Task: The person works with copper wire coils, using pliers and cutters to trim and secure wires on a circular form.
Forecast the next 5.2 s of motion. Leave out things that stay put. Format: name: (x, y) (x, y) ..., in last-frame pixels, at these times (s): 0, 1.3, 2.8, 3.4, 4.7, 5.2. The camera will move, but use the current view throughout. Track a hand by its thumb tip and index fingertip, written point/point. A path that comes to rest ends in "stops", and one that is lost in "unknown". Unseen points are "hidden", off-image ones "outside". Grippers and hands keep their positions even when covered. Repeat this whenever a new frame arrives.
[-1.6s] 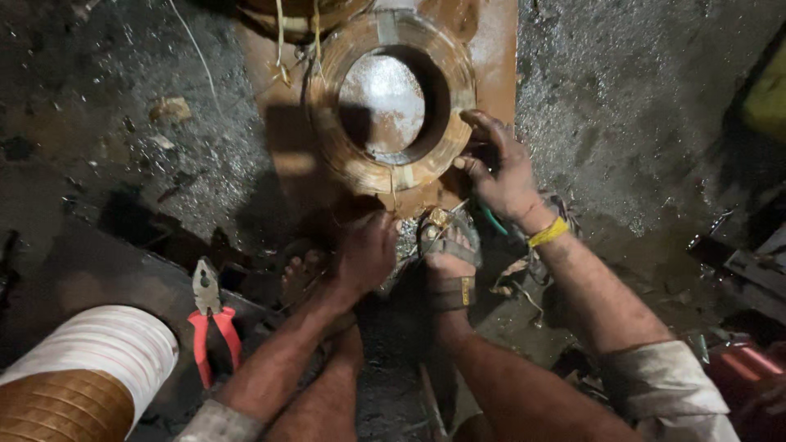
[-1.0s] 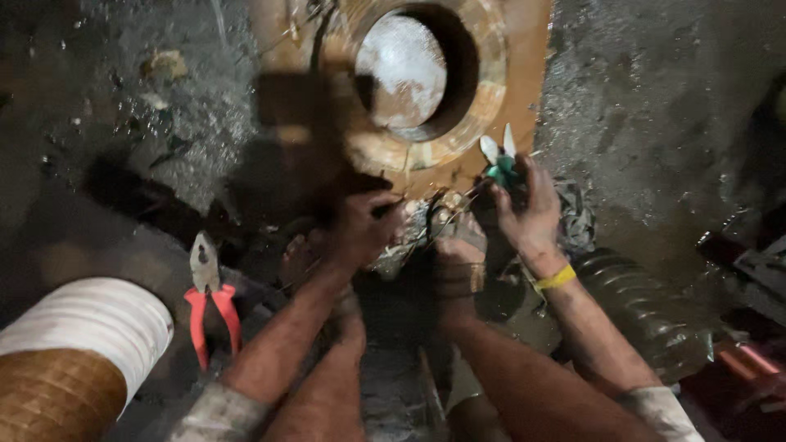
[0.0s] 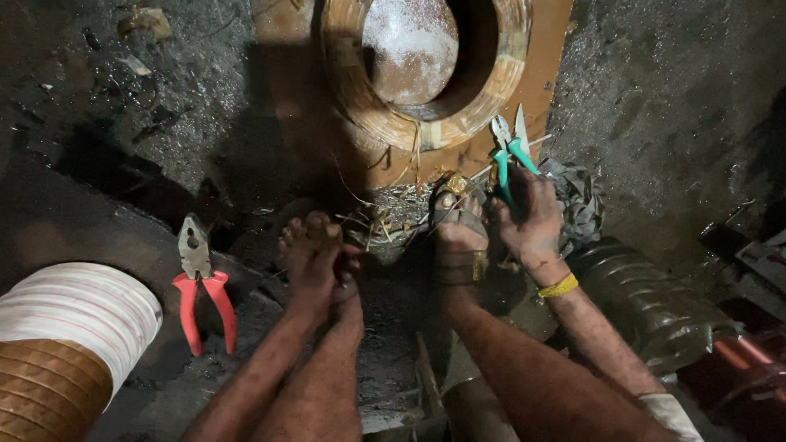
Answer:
small steel knife: (522, 135) (533, 152) (445, 205) (443, 208) (429, 170) (444, 202)
left hand: (337, 224)/(355, 246) (389, 184)/(387, 178) (425, 189)/(434, 188) (423, 189)/(432, 192) (421, 195)/(433, 182) (420, 194)/(425, 181)
right hand: (500, 204)/(519, 170) (535, 179)/(542, 161) (461, 235)/(461, 195) (460, 241)/(455, 204) (450, 222)/(454, 197) (458, 241)/(453, 202)

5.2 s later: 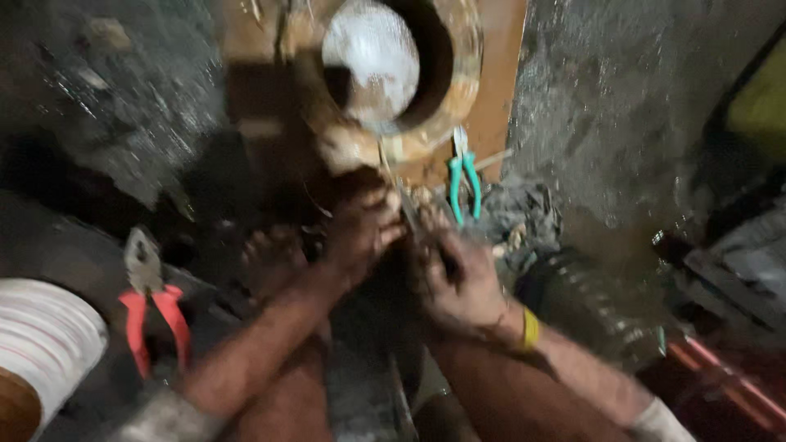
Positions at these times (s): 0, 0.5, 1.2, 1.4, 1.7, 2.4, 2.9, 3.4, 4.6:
small steel knife: (410, 214) (394, 178) (401, 204) (454, 198) (432, 181) (429, 198) (444, 195) (444, 188) (474, 181)
paper-wrapped copper wire end: (384, 162) (383, 166) (385, 168) (392, 169) (392, 168) (392, 171) (400, 171) (399, 175) (386, 161)
left hand: (391, 207)/(396, 194) (396, 203)/(405, 206) (373, 199)/(397, 199) (382, 195)/(396, 195) (394, 196)/(402, 198) (389, 196)/(389, 187) (380, 182)/(374, 173) (375, 212)/(391, 200) (395, 188)/(393, 204)
right hand: (428, 252)/(421, 214) (427, 231)/(410, 193) (432, 253)/(420, 226) (439, 223)/(440, 197) (410, 210)/(424, 195) (415, 209)/(425, 193) (423, 201)/(423, 206) (417, 211)/(413, 208) (456, 202)/(474, 176)

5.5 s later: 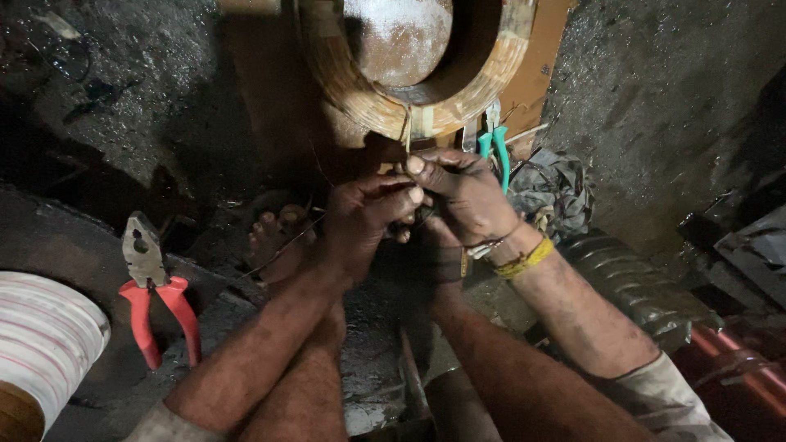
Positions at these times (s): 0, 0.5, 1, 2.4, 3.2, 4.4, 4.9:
paper-wrapped copper wire end: (408, 135) (404, 131) (413, 125) (401, 136) (398, 130) (398, 147) (402, 147)
left hand: (410, 193)/(419, 196) (394, 185)/(401, 190) (399, 192)/(387, 173) (383, 191)/(395, 180) (372, 182)/(375, 191) (394, 194)/(388, 183) (392, 193)/(391, 182)
right hand: (416, 164)/(407, 167) (406, 159)/(400, 162) (413, 153)/(403, 152) (418, 186)/(395, 166) (407, 172)/(387, 145) (412, 187)/(413, 159) (411, 187)/(405, 184)

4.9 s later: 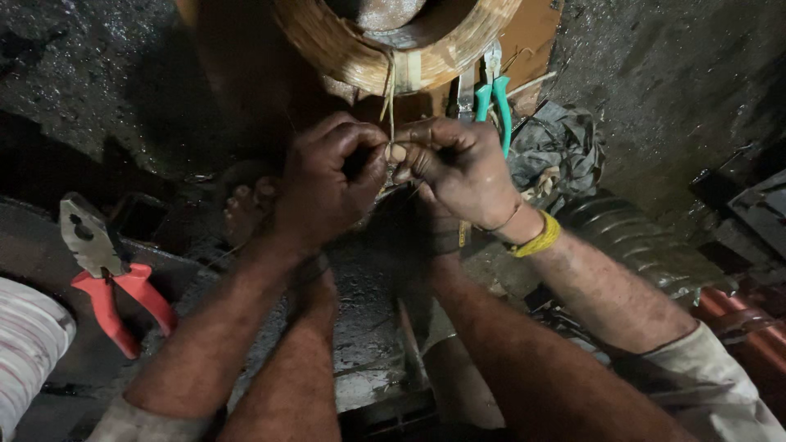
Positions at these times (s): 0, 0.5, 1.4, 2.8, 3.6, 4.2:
paper-wrapped copper wire end: (389, 101) (385, 101) (385, 98) (377, 104) (378, 84) (382, 96)
right hand: (401, 149)/(395, 146) (403, 154)/(393, 143) (413, 151)/(420, 153) (403, 162)/(385, 142) (401, 129)/(385, 131) (389, 132)/(379, 131)

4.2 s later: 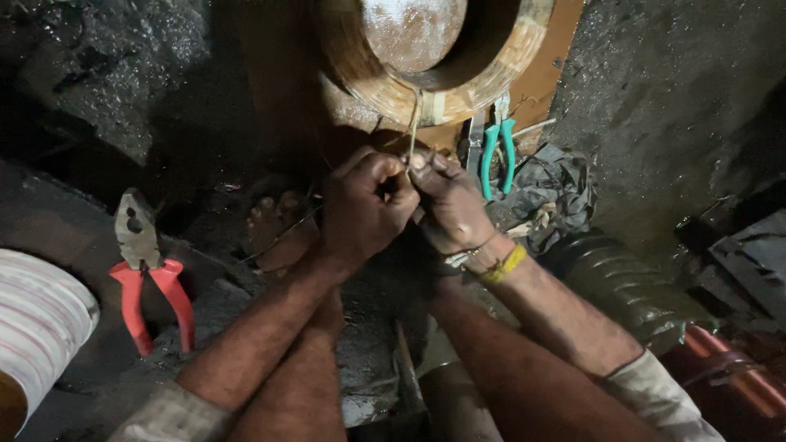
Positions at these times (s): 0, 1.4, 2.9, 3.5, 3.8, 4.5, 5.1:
small steel knife: (475, 141) (475, 141) (486, 129) (484, 164) (429, 139) (407, 121) (401, 166)
paper-wrapped copper wire end: (414, 130) (415, 124) (417, 126) (400, 125) (397, 131) (387, 136) (393, 130)
left hand: (402, 178)/(396, 172) (402, 188)/(394, 167) (405, 204)/(407, 216) (385, 157)/(391, 164) (384, 165)/(394, 158) (373, 162)/(375, 171) (374, 158)/(375, 158)
right hand: (415, 161)/(406, 160) (414, 165)/(406, 173) (480, 156)/(505, 117) (475, 184)/(495, 155) (441, 170)/(453, 168) (425, 178)/(419, 158) (420, 188)/(420, 155)

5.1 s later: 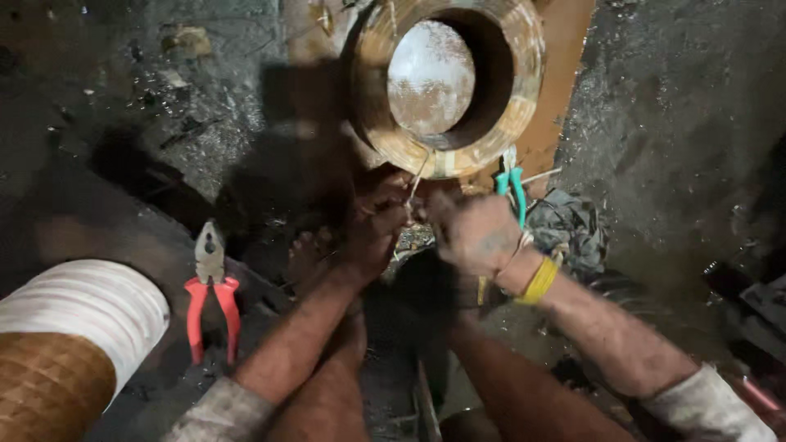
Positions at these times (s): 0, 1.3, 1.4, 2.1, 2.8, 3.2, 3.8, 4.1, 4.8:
small steel knife: (424, 211) (420, 223) (427, 200) (438, 185) (424, 199) (416, 206) (417, 219) (466, 148) (468, 208)
paper-wrapped copper wire end: (416, 182) (413, 190) (416, 186) (422, 184) (418, 184) (419, 185) (415, 188) (426, 185) (439, 182)
left hand: (400, 205)/(401, 204) (398, 222)/(404, 212) (394, 218)/(403, 198) (419, 206)/(429, 207) (415, 230)/(420, 217) (411, 217)/(408, 220) (403, 221)/(410, 231) (398, 282)/(392, 275) (437, 196)/(450, 205)
right hand: (441, 230)/(440, 203) (439, 246)/(447, 239) (446, 227)/(451, 217) (454, 210)/(453, 190) (450, 221)/(443, 193) (443, 238)/(440, 210) (434, 238)/(441, 231) (464, 167)/(480, 176) (440, 224)/(434, 227)

